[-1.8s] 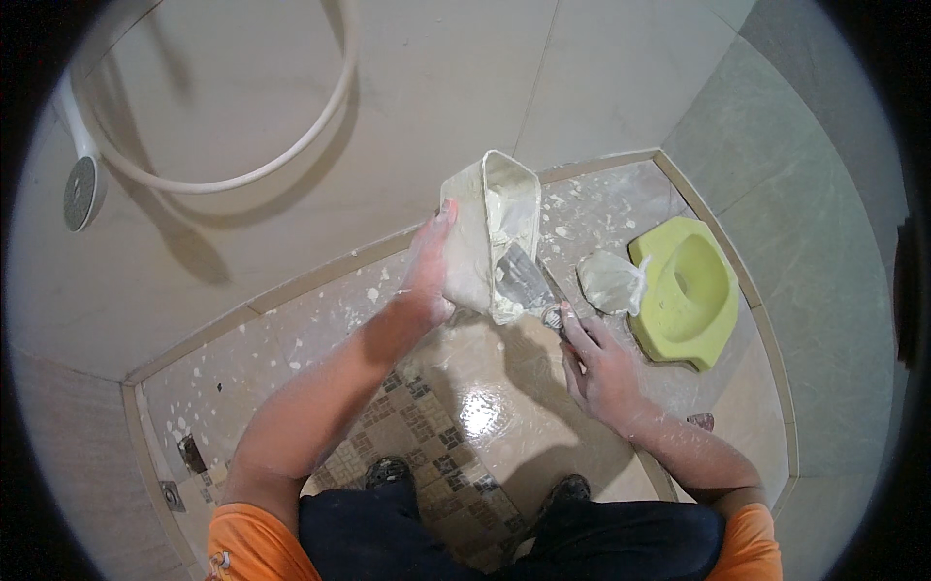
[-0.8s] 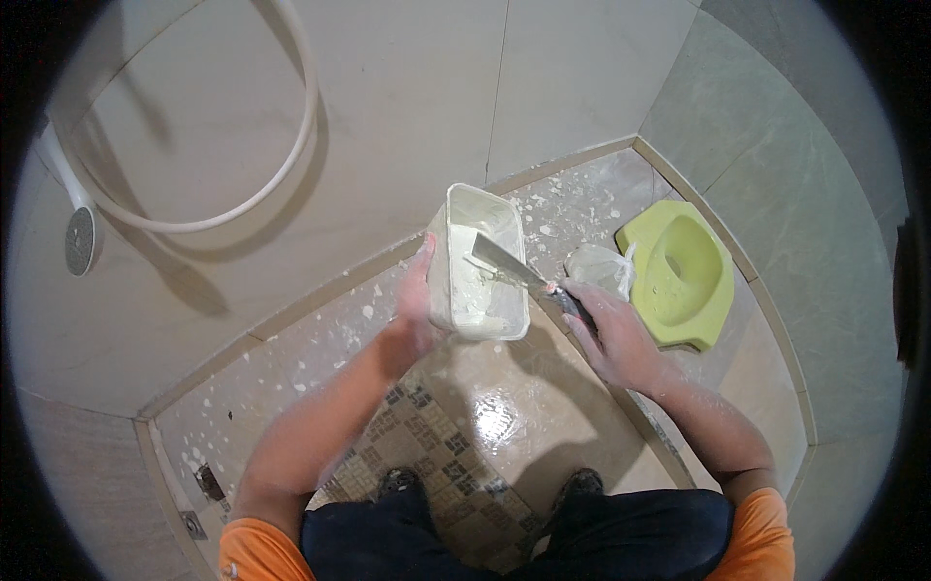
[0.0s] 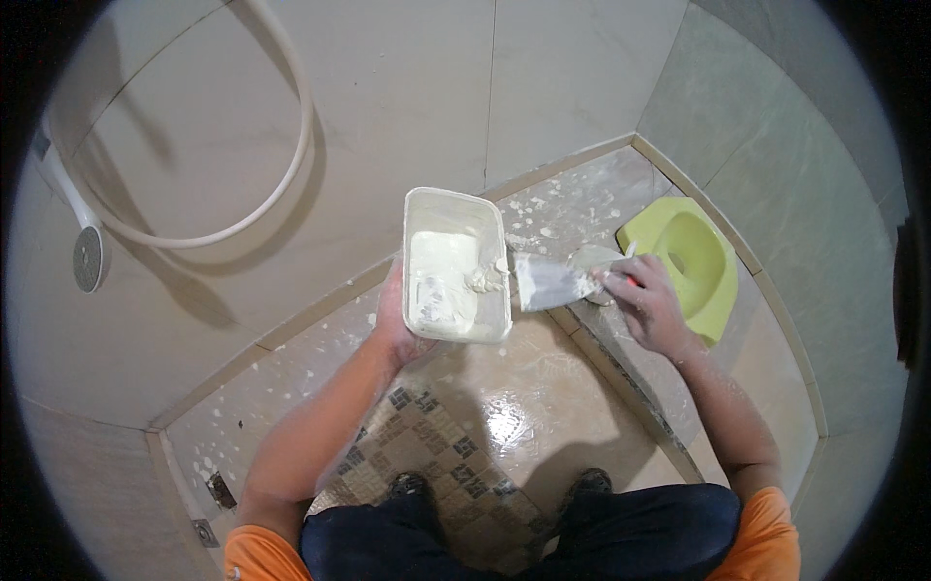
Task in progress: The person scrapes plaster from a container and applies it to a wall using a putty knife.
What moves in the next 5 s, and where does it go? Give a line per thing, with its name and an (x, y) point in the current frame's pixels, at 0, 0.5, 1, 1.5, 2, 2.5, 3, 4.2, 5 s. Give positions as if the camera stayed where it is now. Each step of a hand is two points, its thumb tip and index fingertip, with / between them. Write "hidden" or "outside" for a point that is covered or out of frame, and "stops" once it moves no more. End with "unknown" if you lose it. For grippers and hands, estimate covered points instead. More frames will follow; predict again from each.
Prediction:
white plastic plaster container: (457, 266) (477, 309) (480, 300) (481, 306) (452, 280) (465, 272) (462, 288) (482, 296) (465, 266)
putty knife with black and red handle: (575, 282) (525, 287) (497, 344) (532, 283) (510, 336) (499, 331) (527, 282) (505, 347) (516, 333)
left hand: (406, 247)/(456, 244) (436, 272)/(470, 287) (440, 272)/(479, 282) (440, 267)/(477, 284) (413, 255)/(450, 260) (419, 245)/(456, 251) (422, 254)/(464, 255) (442, 257)/(482, 272) (419, 232)/(469, 239)
right hand: (619, 299)/(597, 272) (562, 318)/(556, 295) (534, 369)/(520, 341) (567, 310)/(560, 297) (534, 356)/(533, 359) (521, 340)/(521, 359) (563, 314)/(555, 304) (544, 363)/(537, 340) (540, 352)/(545, 359)

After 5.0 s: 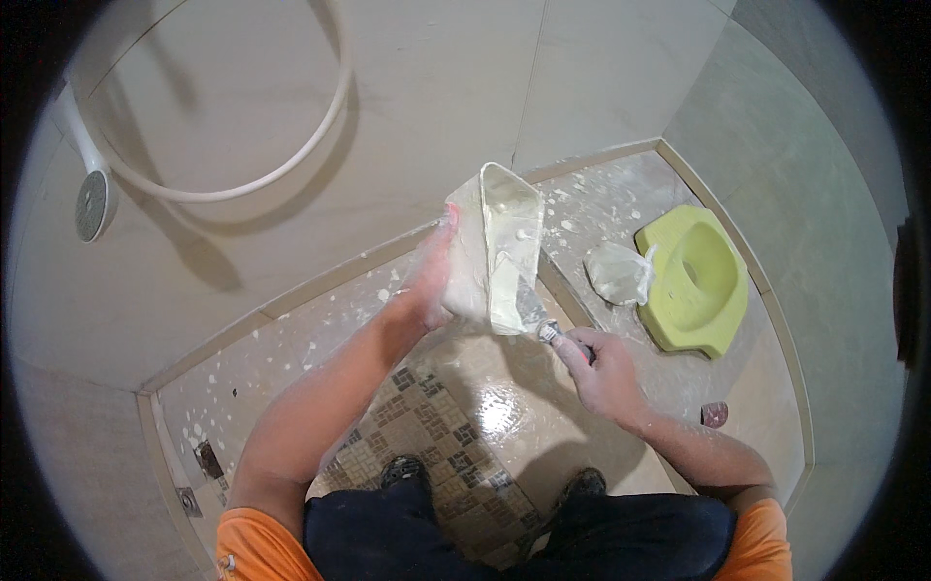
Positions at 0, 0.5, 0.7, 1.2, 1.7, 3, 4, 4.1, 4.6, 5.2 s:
white plastic plaster container: (493, 248) (502, 253) (500, 256) (495, 266) (509, 277) (492, 259) (497, 287) (499, 289) (492, 271) (474, 288)
putty knife with black and red handle: (538, 322) (537, 322) (552, 275) (543, 287) (565, 269) (591, 237) (548, 283) (551, 283) (535, 327) (508, 314)
left hand: (452, 209)/(499, 222) (455, 208)/(499, 227) (448, 209)/(497, 222) (445, 226)/(490, 231) (462, 228)/(510, 240) (439, 226)/(484, 228) (456, 248)/(501, 259) (459, 248)/(503, 259) (462, 223)/(500, 241) (431, 252)/(478, 262)
right hand: (562, 343)/(565, 351) (554, 326)/(550, 353) (579, 303)/(570, 323) (582, 332)/(583, 300) (594, 304)/(592, 283) (623, 298)/(626, 276) (589, 319)/(591, 296) (589, 315)/(591, 293) (557, 338)/(553, 344) (535, 342)/(528, 331)

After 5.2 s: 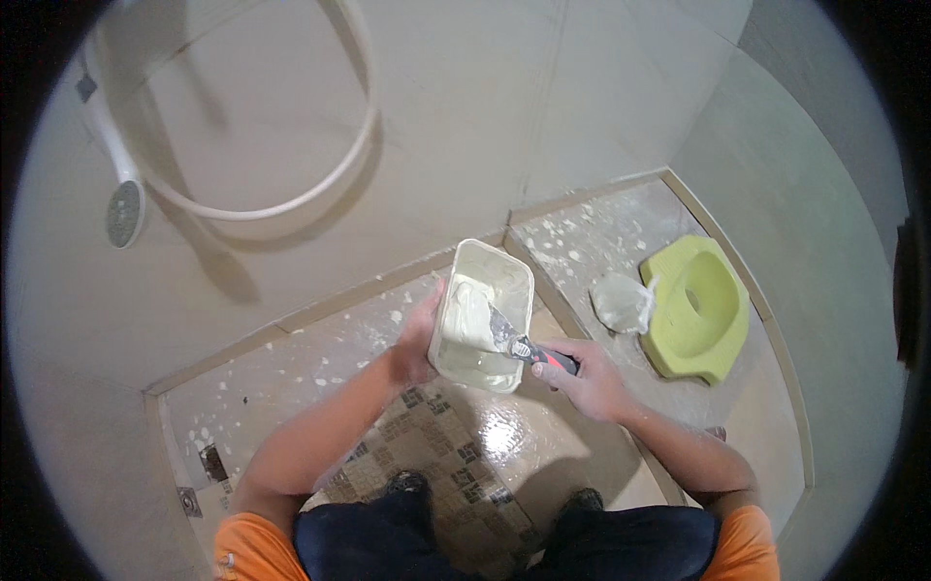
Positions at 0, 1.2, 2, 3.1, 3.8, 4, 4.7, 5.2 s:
white plastic plaster container: (483, 315) (75, 153) (131, 119) hidden hidden hidden hidden hidden
putty knife with black and red handle: (514, 341) (120, 77) (168, 53) hidden hidden hidden hidden hidden
left hand: (444, 280)/(487, 291) (43, 197)/(87, 133) (82, 166)/(157, 129) unknown

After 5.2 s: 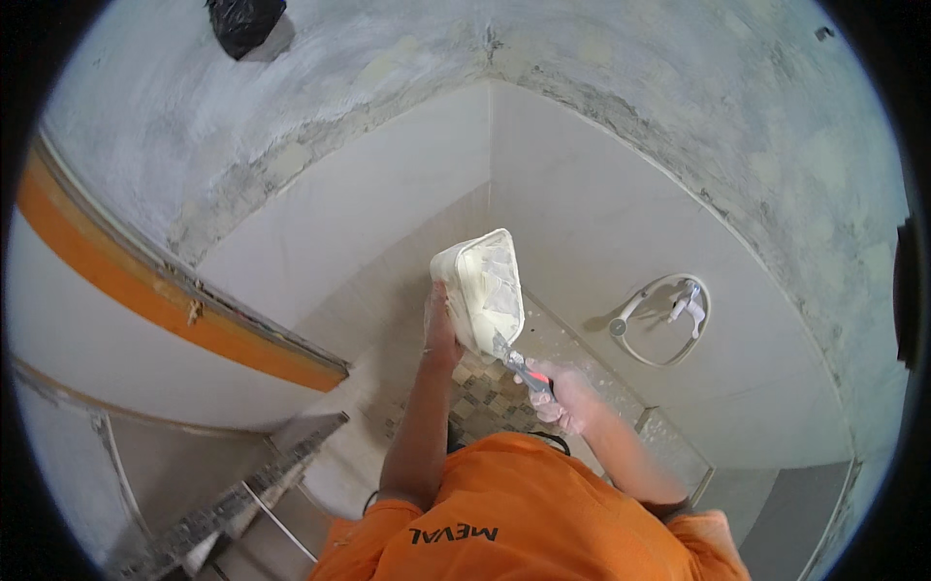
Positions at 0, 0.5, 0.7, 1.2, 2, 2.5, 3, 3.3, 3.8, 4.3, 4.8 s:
white plastic plaster container: (480, 295) (435, 292) (442, 299) (408, 329) (330, 317) (334, 310) (336, 298) (341, 298) (348, 296) (342, 297) (335, 299)
putty knife with black and red handle: (512, 359) (488, 303) (460, 328) (421, 319) (339, 342) (366, 332) (362, 343) (364, 343) (370, 341) (371, 344) (361, 339)
left hand: (436, 284)/(460, 274) (388, 297)/(427, 274) (392, 303)/(432, 283) (352, 323)/(394, 306) (284, 323)/(319, 304) (287, 310)/(325, 291) (290, 301)/(323, 281) (295, 299)/(329, 285) (302, 296)/(335, 283) (295, 298)/(328, 278) (291, 300)/(327, 280)
right hand: (529, 362)/(520, 383) (502, 340)/(504, 325) (494, 355)/(499, 331) (447, 352)/(446, 325) (362, 361)/(361, 340) (381, 350)/(383, 332) (373, 353)/(371, 356) (375, 351)/(372, 360) (382, 349)/(376, 357) (383, 354)/(382, 361) (377, 348)/(381, 369)

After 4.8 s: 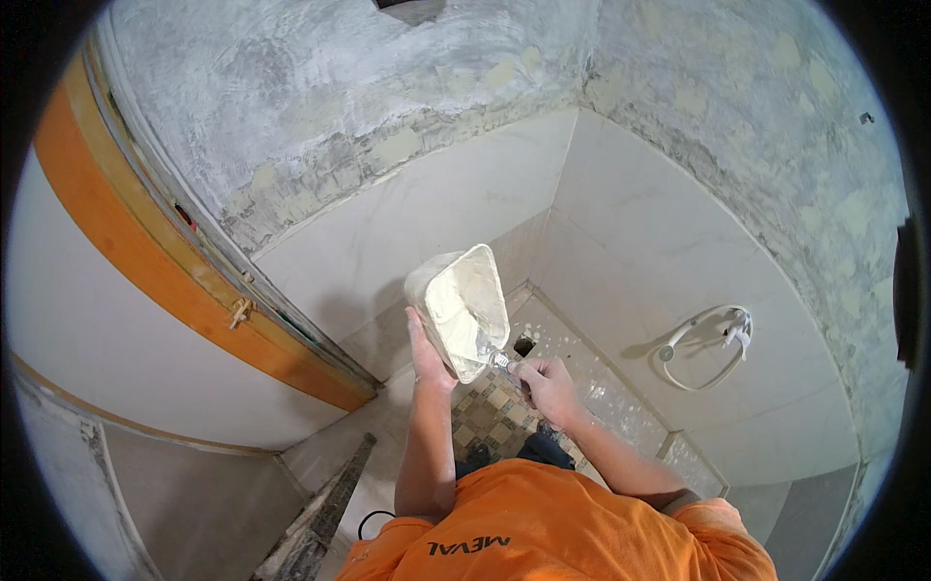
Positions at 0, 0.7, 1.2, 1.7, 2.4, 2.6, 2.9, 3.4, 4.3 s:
white plastic plaster container: (458, 309) (486, 316) (491, 317) (500, 340) (494, 318) (483, 307) (482, 302) (495, 308) (463, 299)
putty knife with black and red handle: (495, 356) (527, 318) (564, 298) (584, 287) (537, 342) (511, 340) (513, 348) (526, 357) (531, 361)
left hand: (404, 307)/(442, 288) (437, 312)/(471, 298) (458, 316)/(484, 301) (470, 335)/(494, 325) (454, 319)/(483, 307) (443, 313)/(468, 299) (436, 301)/(464, 289) (451, 299)/(481, 292) (420, 305)/(443, 287)
right hand: (515, 367)/(517, 389) (542, 345)/(538, 352) (581, 340)/(598, 318) (596, 330)/(614, 311) (555, 373)/(555, 347) (542, 382)/(530, 344) (547, 392)/(527, 354) (562, 404)/(540, 365) (572, 406)/(551, 366)

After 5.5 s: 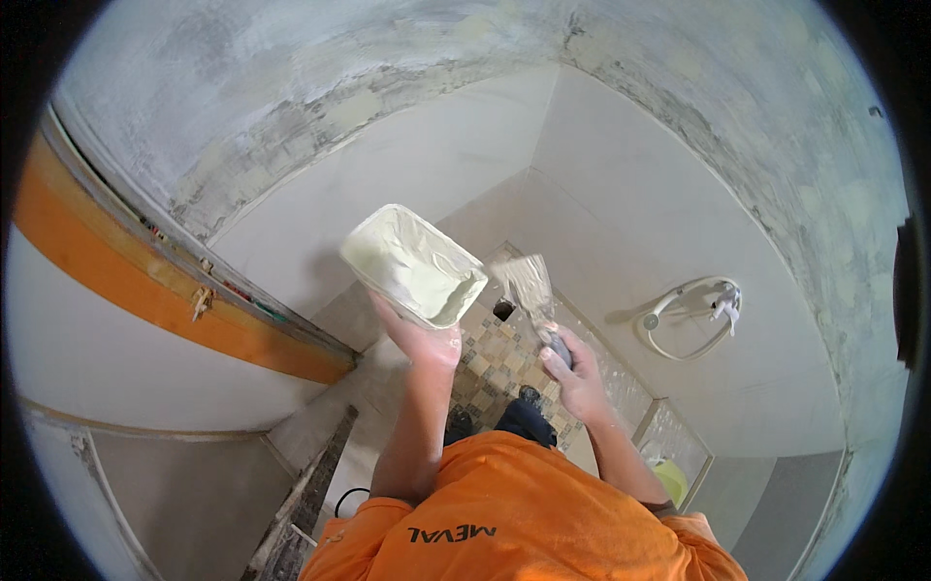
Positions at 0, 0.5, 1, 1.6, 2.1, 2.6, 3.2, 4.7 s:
white plastic plaster container: (413, 266) (414, 277) (415, 274) (380, 271) (450, 304) (468, 315) (475, 290) (612, 130)
putty knife with black and red handle: (540, 308) (492, 325) (482, 296) (519, 337) (529, 369) (503, 382) (502, 345) (681, 142)
left hand: (373, 282)/(396, 248) (377, 303)/(397, 268) (373, 306)/(392, 267) (333, 297)/(356, 261) (394, 295)/(416, 284) (416, 298)/(435, 291) (421, 275)/(448, 271) (585, 116)/(604, 125)
right hand: (543, 350)/(538, 339) (516, 371)/(517, 337) (492, 348)/(500, 309) (535, 372)/(538, 354) (562, 373)/(555, 377) (531, 374)/(526, 383) (527, 353)/(516, 353) (678, 154)/(677, 151)

